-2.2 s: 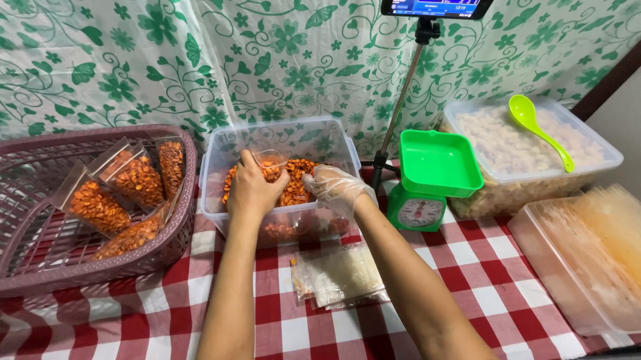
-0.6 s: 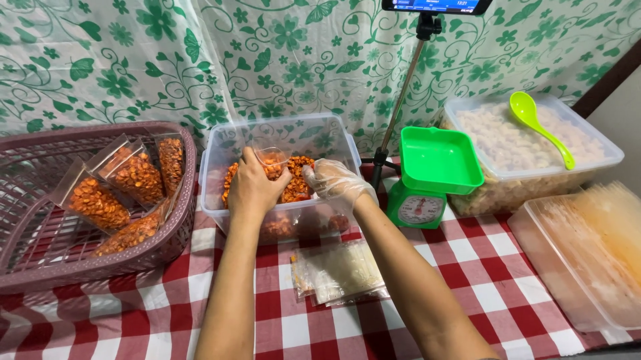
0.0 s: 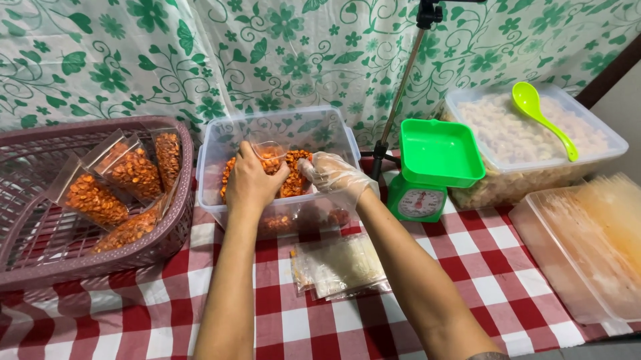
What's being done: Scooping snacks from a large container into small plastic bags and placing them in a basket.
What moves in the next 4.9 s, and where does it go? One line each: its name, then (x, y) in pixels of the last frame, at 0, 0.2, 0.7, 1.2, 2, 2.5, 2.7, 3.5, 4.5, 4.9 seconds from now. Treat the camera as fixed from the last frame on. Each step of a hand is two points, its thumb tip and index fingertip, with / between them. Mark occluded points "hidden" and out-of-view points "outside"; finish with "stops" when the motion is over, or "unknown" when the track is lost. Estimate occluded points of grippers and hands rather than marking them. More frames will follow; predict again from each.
orange plastic scoop: hidden hidden (307, 164) (312, 160) (321, 153) (320, 155) (318, 159) (319, 157) (319, 121) (296, 137)
right hand: (298, 164)/(311, 182) (298, 165)/(311, 181) (300, 164)/(304, 186) (304, 167)/(318, 183) (311, 147)/(316, 161) (319, 138)/(322, 153) (317, 140)/(321, 156) (321, 139)/(325, 156) (351, 99)/(338, 111) (322, 108)/(312, 131)

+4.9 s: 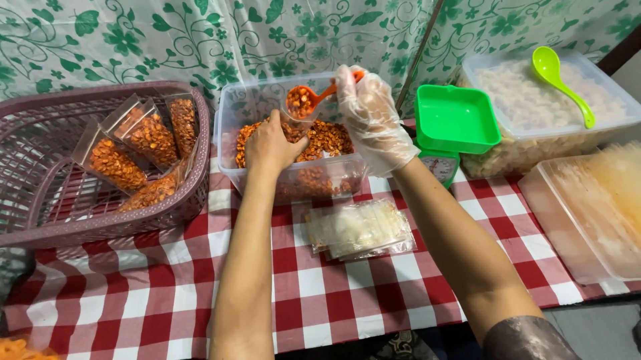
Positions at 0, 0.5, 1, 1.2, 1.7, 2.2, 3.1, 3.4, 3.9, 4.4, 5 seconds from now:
small clear plastic bag of orange snacks: (295, 128) (290, 125) (283, 121) (282, 118) (284, 118) (284, 118) (283, 119) (284, 119) (290, 123) stops
orange plastic scoop: (316, 98) (297, 104) (285, 90) (304, 76) hidden hidden (324, 118) (319, 133) (319, 88) (284, 95) (287, 96)
left hand: (308, 138)/(280, 124) (304, 137)/(276, 126) (297, 128)/(267, 118) (300, 127)/(265, 118) (300, 128)/(265, 116) (301, 130)/(264, 116) (301, 128)/(266, 117) (300, 128)/(266, 116) (304, 131)/(272, 122) (300, 131)/(271, 124) (296, 129)/(265, 114)
right hand: (342, 67)/(330, 92) (299, 97)/(305, 110) (296, 109)/(294, 97) (316, 79)/(315, 77) (329, 135)/(332, 137) (319, 142)/(330, 147) (310, 126)/(313, 144) (319, 111)/(325, 125) (351, 59)/(341, 75) (303, 95)/(297, 88) (313, 77)/(308, 89)

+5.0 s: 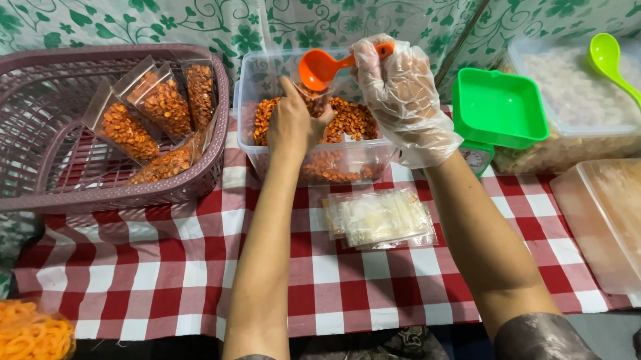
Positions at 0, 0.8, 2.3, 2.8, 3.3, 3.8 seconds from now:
small clear plastic bag of orange snacks: (317, 102) (312, 94) (316, 92) (353, 45) (439, 147) (431, 159)
orange plastic scoop: (333, 66) hidden (353, 152) stops
left hand: (326, 106)/(292, 87) (329, 107)/(293, 88) (337, 105)/(300, 89) (391, 56)/(339, 29) (455, 167)/(415, 129) (457, 171)/(438, 130)
right hand: (364, 45)/(353, 60) (351, 116)/(358, 123) (377, 132)/(377, 98) (410, 135)/(444, 74) (444, 153)/(454, 113) (459, 134)/(460, 140)

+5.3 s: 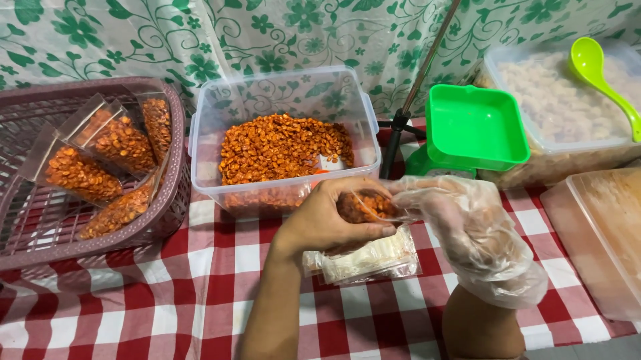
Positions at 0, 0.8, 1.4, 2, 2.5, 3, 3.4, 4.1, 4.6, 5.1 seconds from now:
small clear plastic bag of orange snacks: (367, 207) (356, 221) (358, 217) (359, 219) (365, 220) (362, 213) (364, 215) (389, 205) (436, 189) (460, 130)
left hand: (391, 232)/(393, 195) (370, 248)/(379, 212) (379, 248)/(379, 216) (377, 250)/(383, 212) (381, 251)/(389, 210) (378, 241)/(384, 209) (377, 245)/(384, 211) (409, 216)/(406, 191) (459, 180)/(447, 150) (505, 101)/(493, 72)
right hand: (433, 215)/(397, 199) (417, 237)/(395, 210) (392, 221)/(382, 208) (394, 215)/(391, 202) (404, 218)/(405, 204) (444, 220)/(508, 227) (576, 218)/(593, 286) (428, 207)/(420, 172) (483, 159)/(468, 158) (521, 71)/(503, 85)

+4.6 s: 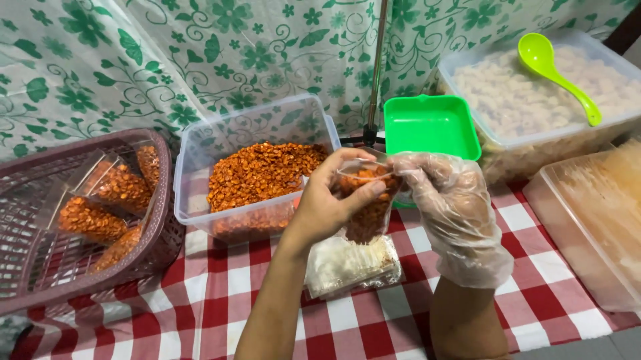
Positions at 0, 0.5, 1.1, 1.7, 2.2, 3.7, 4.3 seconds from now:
small clear plastic bag of orange snacks: (367, 198) (375, 144) (431, 100) (430, 109) (434, 110) (263, 158) (249, 188)
left hand: (381, 187)/(372, 162) (399, 116)/(389, 92) (454, 67)/(441, 45) (451, 87)/(439, 61) (455, 103)/(437, 73) (292, 150)/(272, 136) (270, 164)/(265, 166)
right hand: (404, 166)/(394, 167) (415, 87)/(405, 101) (470, 51)/(458, 57) (456, 67)/(455, 68) (460, 61)/(461, 68) (294, 116)/(295, 121) (276, 167)/(270, 168)

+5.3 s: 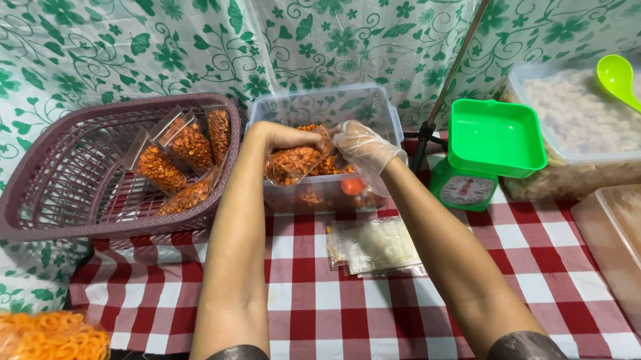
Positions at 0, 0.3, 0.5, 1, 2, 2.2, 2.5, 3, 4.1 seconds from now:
small clear plastic bag of orange snacks: (297, 160) (295, 161) (300, 143) (337, 79) (510, 108) (507, 116) (504, 117) (518, 105) (346, 233)
left hand: (325, 141)/(316, 149) (327, 138)/(311, 149) (322, 131)/(308, 126) (360, 86)/(333, 45) (530, 113)/(510, 85) (522, 123)/(505, 90) (522, 123)/(499, 80) (540, 110)/(528, 77) (369, 226)/(372, 211)
right hand: (332, 133)/(324, 127) (333, 128)/(326, 121) (323, 107)/(330, 94) (366, 52)/(359, 45) (560, 77)/(550, 79) (567, 79)/(553, 82) (566, 80)/(563, 76) (559, 69)/(560, 62) (363, 225)/(352, 210)

